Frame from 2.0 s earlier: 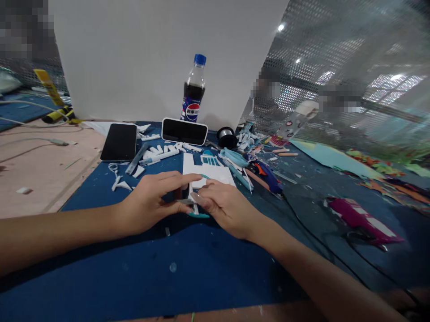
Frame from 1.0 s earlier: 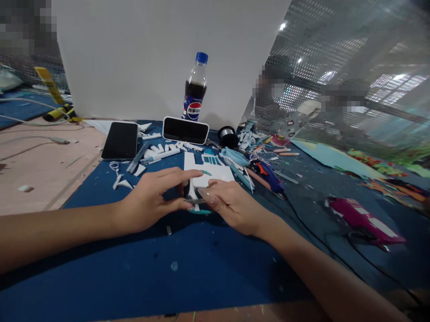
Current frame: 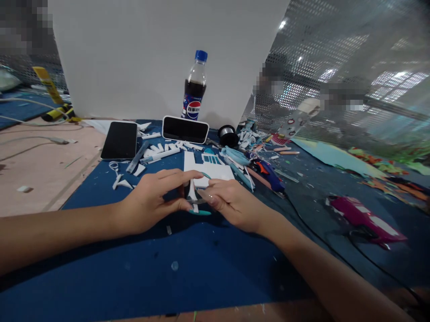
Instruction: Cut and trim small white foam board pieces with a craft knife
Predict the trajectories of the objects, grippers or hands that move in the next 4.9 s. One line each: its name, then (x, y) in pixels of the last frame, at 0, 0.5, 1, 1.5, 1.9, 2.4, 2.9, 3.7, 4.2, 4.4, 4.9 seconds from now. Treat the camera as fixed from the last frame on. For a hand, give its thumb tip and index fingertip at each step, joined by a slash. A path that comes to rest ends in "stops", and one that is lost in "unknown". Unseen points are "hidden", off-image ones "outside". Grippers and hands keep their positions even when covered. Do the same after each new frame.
green-handled craft knife: (203, 201) (197, 203) (195, 203) (198, 199) (198, 194) (199, 194) (217, 171) (215, 173) (203, 190) stops
small white foam board piece: (197, 189) (196, 191) (197, 191) (196, 190) (196, 187) (197, 185) (200, 179) stops
left hand: (191, 198)/(202, 178) (188, 195)/(204, 178) (188, 197)/(205, 182) (191, 198)/(200, 178) (191, 196)/(197, 176) (189, 196)/(197, 176) (191, 192)/(194, 171) (185, 184)/(188, 162) (184, 184)/(191, 161) (184, 184)/(192, 162) (187, 187)/(193, 166)
right hand: (207, 198)/(206, 208) (199, 198)/(201, 211) (199, 200)/(202, 211) (202, 197)/(209, 209) (205, 189)/(211, 203) (208, 190)/(213, 204) (223, 167)/(222, 191) (213, 177)/(209, 181) (211, 186)/(209, 194) stops

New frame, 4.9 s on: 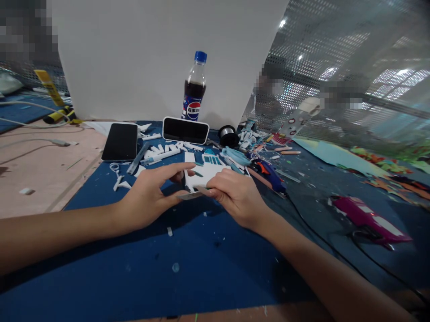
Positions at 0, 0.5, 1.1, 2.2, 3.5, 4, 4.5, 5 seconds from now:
green-handled craft knife: (201, 193) (215, 183) (206, 192) (197, 201) (205, 191) (204, 192) (203, 193) (202, 195)
left hand: (188, 188)/(194, 167) (185, 188)/(189, 168) (185, 192)/(191, 170) (184, 198)/(191, 174) (188, 188)/(194, 165) (187, 191)/(196, 166) (190, 193)/(198, 169) (190, 194)/(198, 169)
right hand: (208, 189)/(209, 196) (204, 195)/(200, 192) (201, 202)/(192, 198) (200, 207)/(188, 195) (210, 183)/(222, 197) (207, 185)/(214, 197) stops

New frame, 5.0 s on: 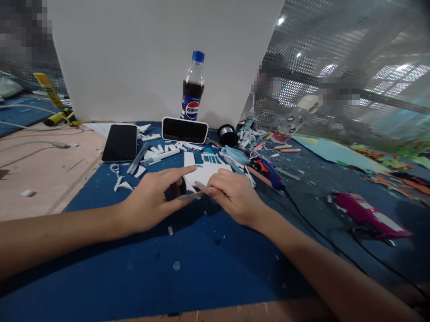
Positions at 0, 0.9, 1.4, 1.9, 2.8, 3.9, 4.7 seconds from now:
green-handled craft knife: (202, 194) (205, 194) (204, 196) (205, 194) (211, 192) (211, 188) (205, 193)
right hand: (206, 187)/(212, 197) (209, 184)/(222, 199) (207, 186)/(216, 201) (208, 184)/(218, 199) (195, 199)/(193, 200) (199, 198)/(194, 198) (203, 198)/(194, 192)

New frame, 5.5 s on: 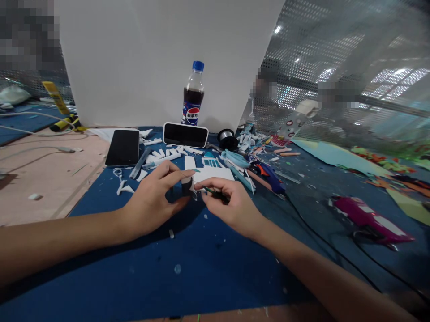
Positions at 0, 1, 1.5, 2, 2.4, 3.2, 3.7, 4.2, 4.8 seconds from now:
green-handled craft knife: (213, 191) (214, 168) (202, 187) (202, 190) (202, 192) (202, 194) (202, 195) stops
right hand: (201, 198)/(194, 194) (217, 174)/(209, 185) (207, 187)/(203, 197) (212, 189)/(201, 195) (211, 188)/(202, 198) (213, 194)/(203, 200) (209, 193)/(204, 200) (210, 196)/(200, 200) (208, 197)/(199, 200)

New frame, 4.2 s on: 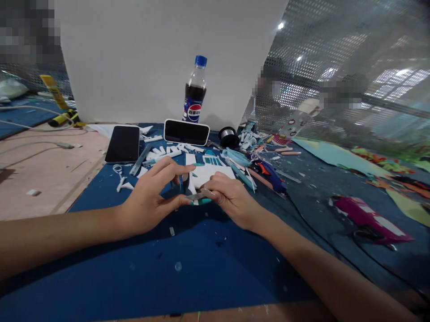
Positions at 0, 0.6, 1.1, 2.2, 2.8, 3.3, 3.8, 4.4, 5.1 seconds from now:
green-handled craft knife: (202, 195) (201, 196) (201, 194) (202, 195) (201, 194) (203, 193) (216, 180) (208, 188) (240, 160)
small white foam board piece: (198, 182) (198, 183) (197, 186) (196, 190) (196, 191) (199, 184) (199, 181) (199, 182) (205, 178)
left hand: (188, 188)/(196, 170) (188, 189)/(197, 173) (193, 195)/(199, 174) (194, 196)/(201, 178) (192, 197)/(200, 178) (194, 195)/(197, 172) (187, 187)/(193, 174) (188, 189)/(196, 172) (187, 187)/(193, 169)
right hand: (212, 194)/(201, 198) (210, 195)/(200, 198) (209, 193)/(205, 201) (205, 195)/(201, 200) (206, 195)/(202, 201) (212, 188)/(204, 197) (204, 194)/(201, 186) (199, 197)/(197, 193) (238, 174)/(216, 164)

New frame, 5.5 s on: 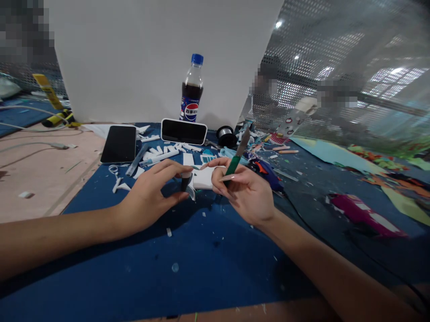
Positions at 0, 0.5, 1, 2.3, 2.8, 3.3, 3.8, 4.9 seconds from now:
green-handled craft knife: (235, 160) (232, 161) (238, 170) (210, 172) (204, 184) (199, 188) (201, 188) (201, 183)
small white foam board piece: (202, 179) (199, 182) (195, 187) (198, 178) (196, 186) (191, 191) stops
left hand: (186, 187)/(191, 172) (183, 188)/(191, 167) (185, 191)/(196, 172) (187, 189)/(195, 162) (191, 204)/(200, 166) (188, 199)/(197, 181) (184, 204)/(187, 185) (194, 215)/(192, 183)
right hand: (230, 178)/(214, 167) (210, 174)/(203, 174) (203, 182)/(198, 186) (221, 175)/(213, 187) (214, 178)/(217, 196) (209, 183)/(218, 198) (207, 183)/(214, 200) (206, 181)/(213, 201)

